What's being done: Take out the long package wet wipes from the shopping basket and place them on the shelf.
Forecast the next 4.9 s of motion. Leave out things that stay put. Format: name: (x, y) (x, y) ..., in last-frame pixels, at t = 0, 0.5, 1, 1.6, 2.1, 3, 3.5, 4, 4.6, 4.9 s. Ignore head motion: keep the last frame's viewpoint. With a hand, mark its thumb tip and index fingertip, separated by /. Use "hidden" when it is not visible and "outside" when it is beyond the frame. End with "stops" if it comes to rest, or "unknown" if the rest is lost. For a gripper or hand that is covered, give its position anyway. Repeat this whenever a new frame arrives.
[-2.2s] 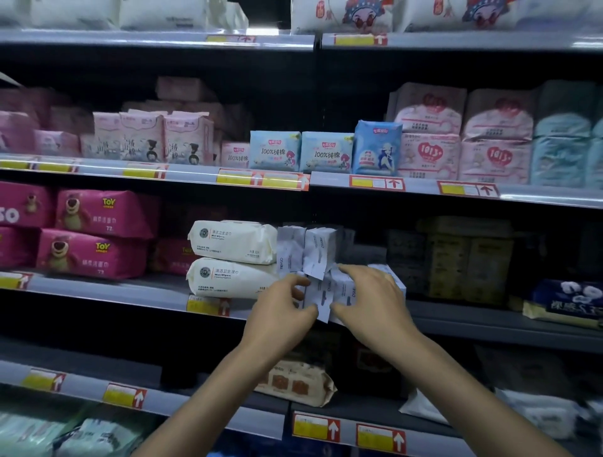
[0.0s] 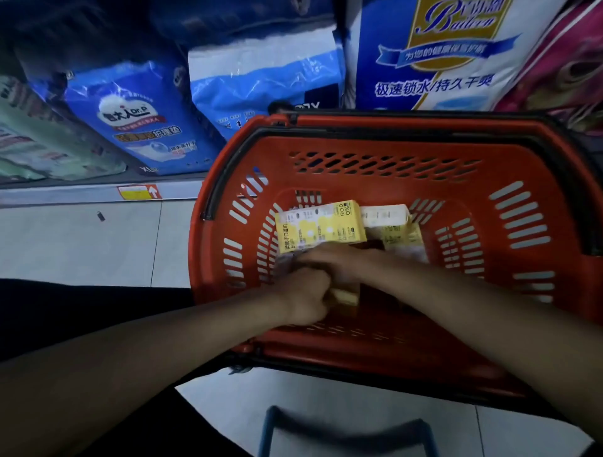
long pale blue wet wipes pack: (285, 267) (298, 275) (310, 283) (344, 208) (424, 100) hidden hidden hidden hidden hidden

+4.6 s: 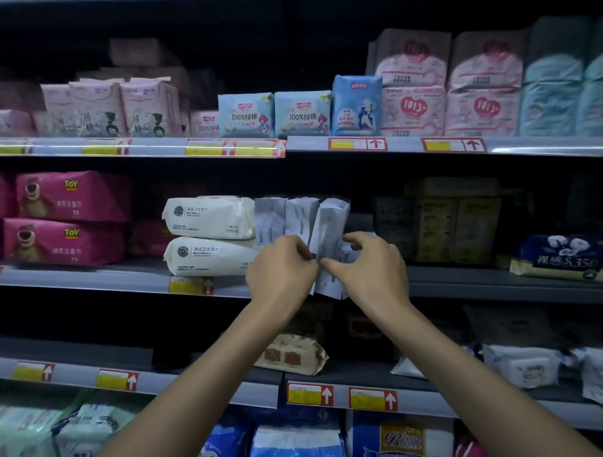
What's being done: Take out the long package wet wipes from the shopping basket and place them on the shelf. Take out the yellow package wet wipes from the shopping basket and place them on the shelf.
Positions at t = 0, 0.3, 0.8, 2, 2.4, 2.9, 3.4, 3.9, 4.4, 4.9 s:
yellow wet wipes pack: outside outside outside outside outside outside outside outside outside (529, 431)
left hand: (314, 259)/(311, 258) (317, 271)/(311, 273) (367, 309)/(350, 270) outside outside outside outside outside outside (514, 439)/(493, 418)
right hand: (321, 257)/(343, 237) (338, 266)/(359, 234) (373, 319)/(407, 247) outside outside outside outside outside outside outside/(516, 446)

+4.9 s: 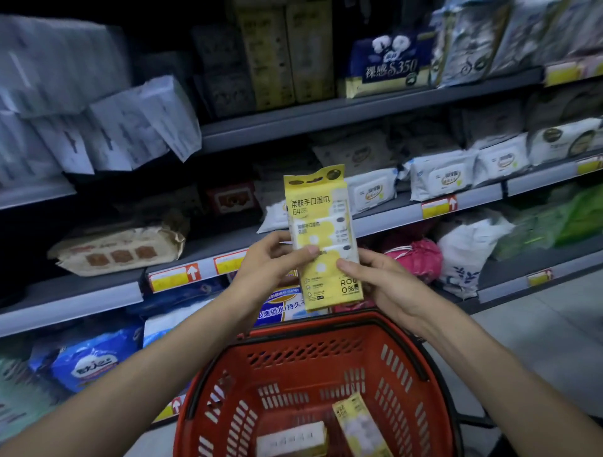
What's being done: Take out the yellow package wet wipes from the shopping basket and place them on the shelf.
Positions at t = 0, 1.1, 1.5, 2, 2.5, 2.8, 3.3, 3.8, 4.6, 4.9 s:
yellow wet wipes pack: (323, 238) (315, 149) (287, 49) (274, 62) stops
yellow wet wipes pack: (292, 441) (292, 441) (292, 441) (292, 441) (292, 441) (292, 441) (292, 441) (292, 441) (287, 440) (299, 406)
left hand: (315, 250)/(307, 240) (309, 169)/(293, 142) (285, 64)/(257, 51) (267, 82)/(249, 78) (267, 90)/(244, 55) (266, 111)/(238, 47) (282, 284)/(267, 209) (281, 406)/(279, 353) (260, 437)/(266, 408) (267, 419)/(269, 382)
right hand: (340, 264)/(330, 254) (316, 190)/(329, 163) (283, 83)/(295, 52) (269, 96)/(295, 83) (284, 93)/(303, 53) (292, 101)/(330, 26) (311, 297)/(316, 199) (319, 431)/(319, 381) (312, 437)/(299, 417) (293, 394)/(302, 373)

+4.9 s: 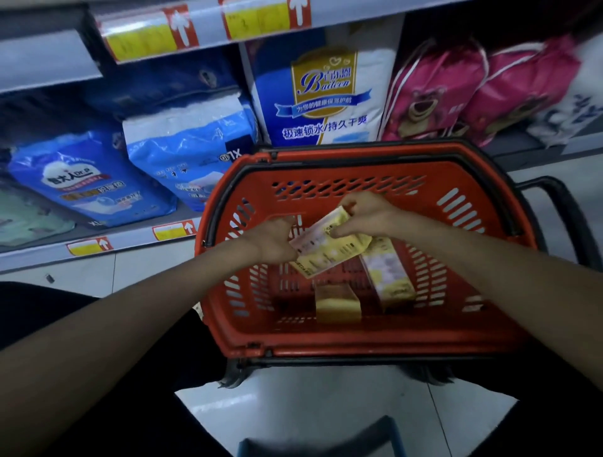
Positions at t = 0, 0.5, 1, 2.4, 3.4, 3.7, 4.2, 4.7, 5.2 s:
yellow wet wipes pack: (329, 242) (382, 182) (373, 162) hidden hidden hidden hidden hidden hidden
left hand: (298, 253)/(298, 216) (342, 211)/(330, 181) (312, 144)/(319, 148) unknown
right hand: (331, 232)/(339, 211) (419, 137)/(405, 142) (440, 167)/(412, 164) unknown

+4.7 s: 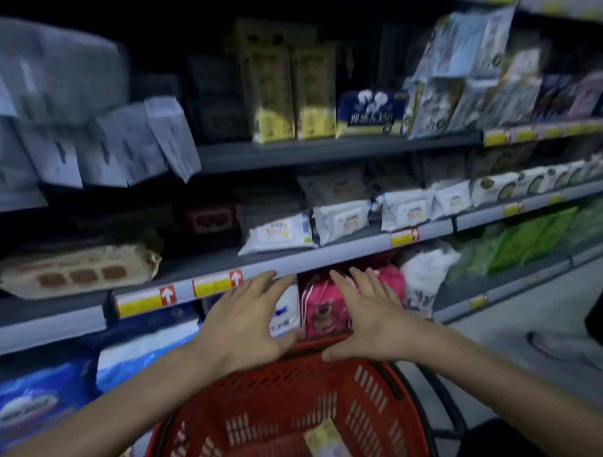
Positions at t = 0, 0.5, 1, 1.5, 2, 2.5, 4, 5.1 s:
yellow wet wipes pack: outside outside outside outside (292, 447) (286, 376) (310, 315) (331, 98)
left hand: (305, 327)/(295, 266) outside/(280, 410) outside outside (294, 449)/(278, 438) (263, 363)/(262, 376) (309, 358)/(298, 326) (331, 99)/(321, 90)
right hand: (320, 355)/(334, 265) outside/(307, 412) outside outside/(287, 455) (301, 424)/(288, 405) (327, 361)/(328, 357) (322, 283)/(324, 267) (348, 87)/(362, 74)

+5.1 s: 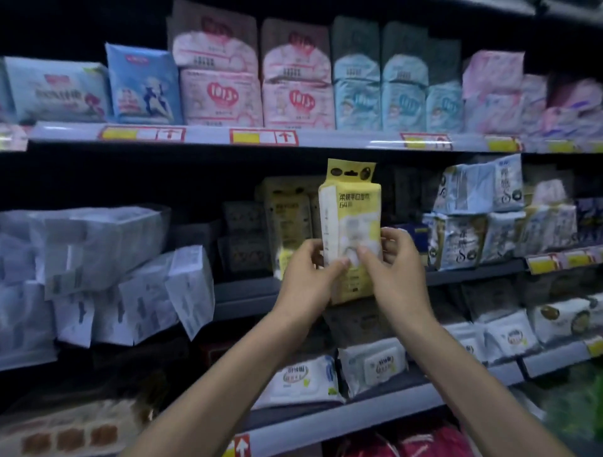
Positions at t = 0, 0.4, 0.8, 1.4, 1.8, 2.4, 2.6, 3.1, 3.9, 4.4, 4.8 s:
left hand: (345, 254)/(335, 244) (350, 251)/(330, 251) (335, 264)/(321, 238) (347, 291)/(323, 230) (343, 419)/(330, 311) outside outside outside outside outside outside
right hand: (360, 242)/(373, 230) (350, 249)/(362, 235) (350, 259)/(366, 233) (346, 291)/(387, 222) (360, 444)/(381, 307) outside outside outside outside outside outside

